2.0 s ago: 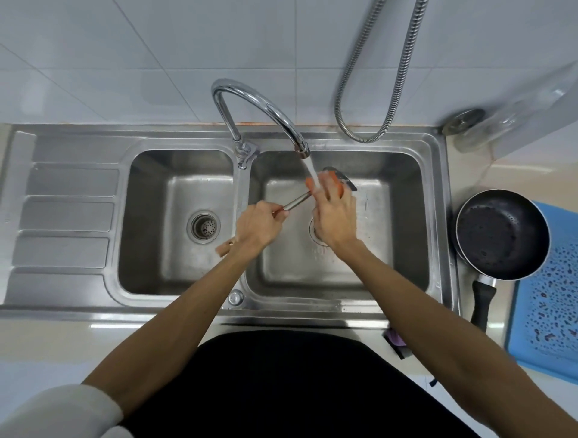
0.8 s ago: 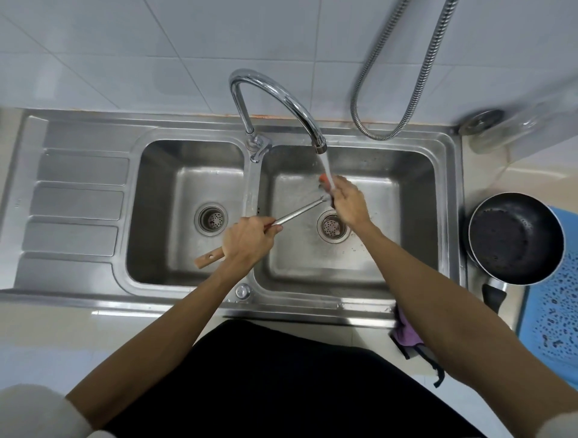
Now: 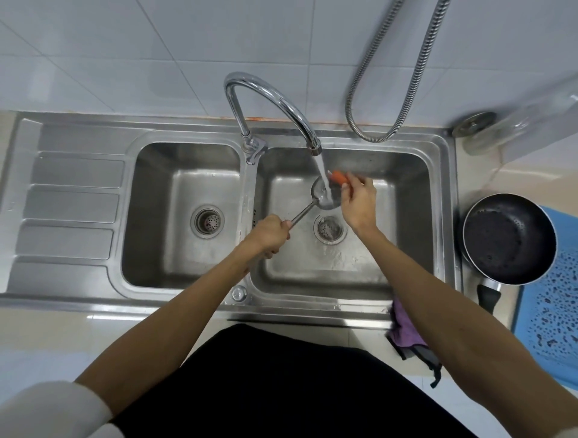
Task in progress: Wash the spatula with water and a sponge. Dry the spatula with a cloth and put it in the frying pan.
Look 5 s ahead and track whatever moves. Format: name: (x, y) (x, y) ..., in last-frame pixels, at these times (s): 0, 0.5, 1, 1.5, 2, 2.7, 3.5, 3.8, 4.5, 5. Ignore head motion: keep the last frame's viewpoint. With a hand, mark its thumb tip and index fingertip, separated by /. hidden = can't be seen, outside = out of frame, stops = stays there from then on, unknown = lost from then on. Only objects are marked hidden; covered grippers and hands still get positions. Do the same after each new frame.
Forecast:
metal spatula with wooden handle: (294, 221) (300, 231) (298, 230) (313, 239) (319, 238) (325, 222) (319, 208) (322, 211) (327, 236) (343, 285)
orange sponge: (340, 178) (330, 190) (321, 194) (417, 167) (451, 168) (461, 177) stops
chrome faucet handle: (256, 152) (256, 152) (256, 152) (256, 152) (256, 152) (256, 152) (255, 151) (255, 136) (257, 142) (257, 142)
left hand: (288, 219)/(285, 238) (299, 225)/(303, 240) (297, 224)/(301, 239) (308, 237)/(316, 252) (316, 236)/(323, 249) (323, 220)/(330, 237) (256, 165)/(260, 166) (258, 145)/(267, 146) (329, 242)/(331, 253) (341, 287)/(344, 298)
right hand: (346, 184)/(348, 172) (330, 203)/(323, 187) (328, 201)/(323, 195) (419, 169)/(427, 167) (440, 176)/(472, 166) (327, 210)/(320, 207) (318, 196)/(319, 195) (320, 195)/(322, 199) (329, 211)/(331, 216) (409, 294)/(410, 281)

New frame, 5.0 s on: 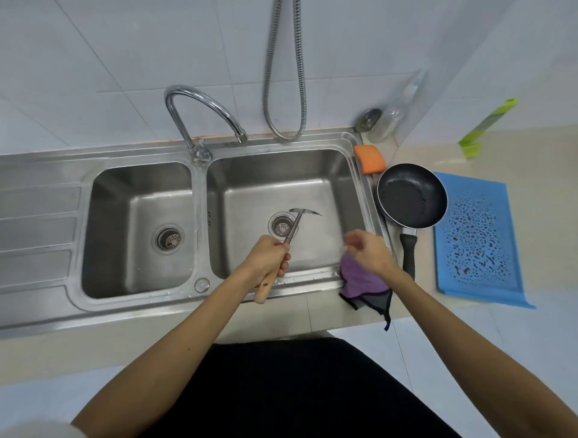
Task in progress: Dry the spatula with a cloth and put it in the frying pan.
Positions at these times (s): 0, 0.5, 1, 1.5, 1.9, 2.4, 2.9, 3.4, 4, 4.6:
metal spatula with wooden handle: (286, 244) (300, 277) (301, 285) (297, 279) (291, 276) (287, 264) (289, 263) (280, 269) (284, 257) (284, 255)
purple and black cloth: (363, 281) (364, 273) (358, 274) (349, 235) (331, 220) (331, 193) (330, 197) (340, 215) (325, 204) (334, 191)
left hand: (285, 246)/(289, 254) (299, 281)/(302, 290) (302, 289)/(303, 298) (299, 279)/(305, 288) (289, 276)/(292, 289) (285, 269)/(281, 284) (288, 270)/(288, 283) (277, 275)/(272, 289) (282, 261)/(277, 278) (282, 261)/(284, 274)
right hand: (346, 249)/(346, 240) (342, 288)/(357, 279) (355, 301)/(355, 273) (355, 244)/(353, 228) (338, 233)/(332, 218) (335, 206)/(331, 193) (324, 203)/(323, 187) (337, 201)/(330, 196) (334, 224)/(320, 208) (346, 203)/(333, 190)

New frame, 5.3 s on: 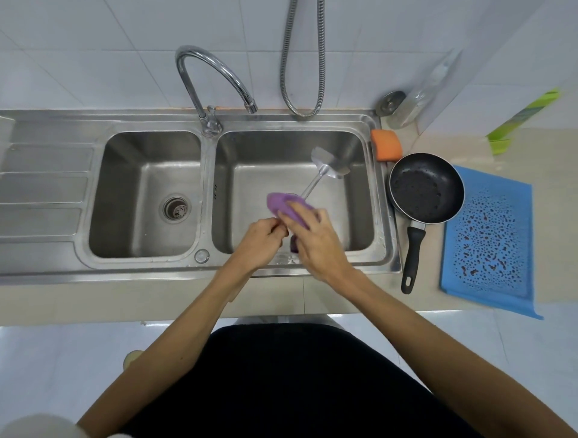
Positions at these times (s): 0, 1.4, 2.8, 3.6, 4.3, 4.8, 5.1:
metal spatula with wooden handle: (287, 217) (283, 220) (280, 209) (283, 199) (283, 205) (275, 230) (274, 240)
purple and black cloth: (289, 208) (307, 181) (303, 171) (275, 202) (283, 208) (314, 199) (335, 178)
left hand: (281, 224)/(287, 237) (284, 231)/(280, 232) (276, 225)/(271, 230) (278, 217)/(274, 226) (277, 217)/(280, 230) (270, 234)/(272, 243) (267, 246)/(268, 258)
right hand: (300, 231)/(281, 209) (324, 213)/(307, 183) (319, 200)/(299, 172) (294, 230)/(271, 205) (300, 233)/(276, 209) (333, 224)/(315, 199) (341, 196)/(342, 161)

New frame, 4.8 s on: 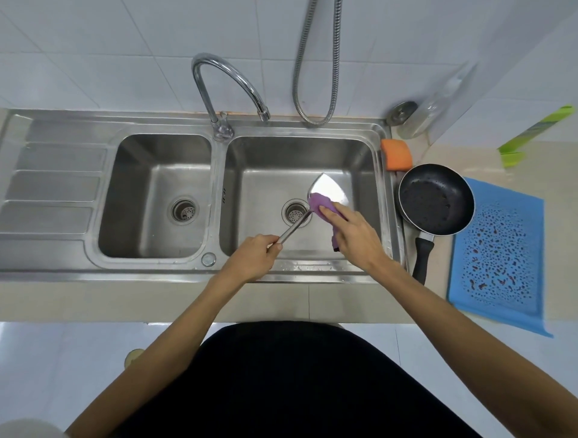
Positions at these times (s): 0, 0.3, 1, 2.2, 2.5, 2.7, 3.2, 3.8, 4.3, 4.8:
metal spatula with wooden handle: (284, 238) (282, 248) (288, 254) (287, 248) (287, 244) (288, 241) (289, 234) (284, 228) (285, 225) (291, 231)
purple and black cloth: (323, 208) (345, 188) (322, 217) (323, 213) (329, 217) (336, 211) (332, 209) (345, 203) (332, 198) (328, 183)
left hand: (279, 241)/(280, 251) (275, 253)/(275, 266) (283, 257)/(275, 272) (282, 249)/(282, 261) (281, 247)/(279, 260) (281, 244)/(278, 258) (283, 238)/(280, 249) (278, 232)/(278, 240) (280, 230)/(280, 236) (285, 237)/(283, 249)
right hand: (341, 234)/(324, 208) (351, 206)/(353, 171) (333, 228)/(326, 212) (326, 233)/(325, 211) (334, 237)/(330, 213) (339, 231)/(339, 207) (332, 223)/(336, 203) (349, 219)/(348, 202) (338, 215)/(334, 194) (334, 195)/(330, 170)

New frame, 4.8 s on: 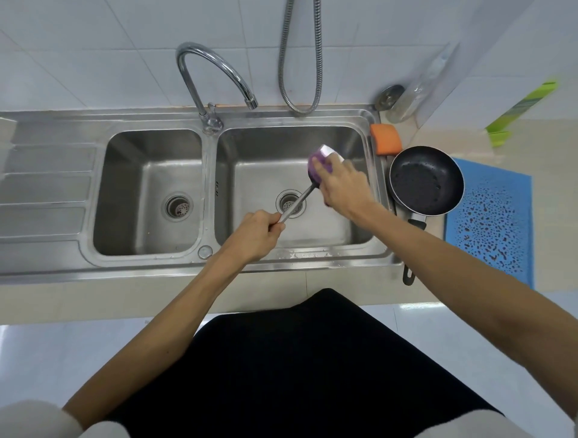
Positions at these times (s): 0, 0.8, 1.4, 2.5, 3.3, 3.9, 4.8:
purple and black cloth: (319, 168) (324, 175) (342, 168) (351, 172) (331, 159) (323, 169) (309, 190)
right hand: (325, 180)/(320, 156) (332, 194)/(329, 165) (340, 184)/(345, 158) (355, 193)/(353, 165) (332, 181)/(333, 152) (327, 188)/(323, 161) (313, 197)/(309, 173)

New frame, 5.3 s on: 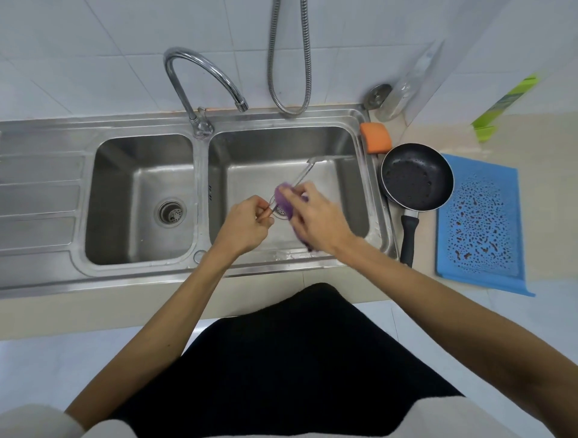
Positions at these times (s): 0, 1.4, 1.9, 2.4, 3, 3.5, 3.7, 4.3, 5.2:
metal spatula with wooden handle: (273, 208) (283, 224) (299, 234) (325, 243) (458, 239) outside outside outside outside
purple and black cloth: (287, 201) (360, 218) (359, 246) (370, 251) (405, 290) hidden hidden hidden hidden
left hand: (271, 216)/(269, 207) (282, 228)/(273, 228) (295, 239)/(296, 246) (330, 246)/(330, 252) (462, 256)/(461, 269) outside outside outside outside
right hand: (293, 212)/(286, 186) (363, 218)/(367, 209) (359, 264)/(365, 251) (360, 260)/(362, 257) (466, 267)/(442, 276) outside outside outside outside

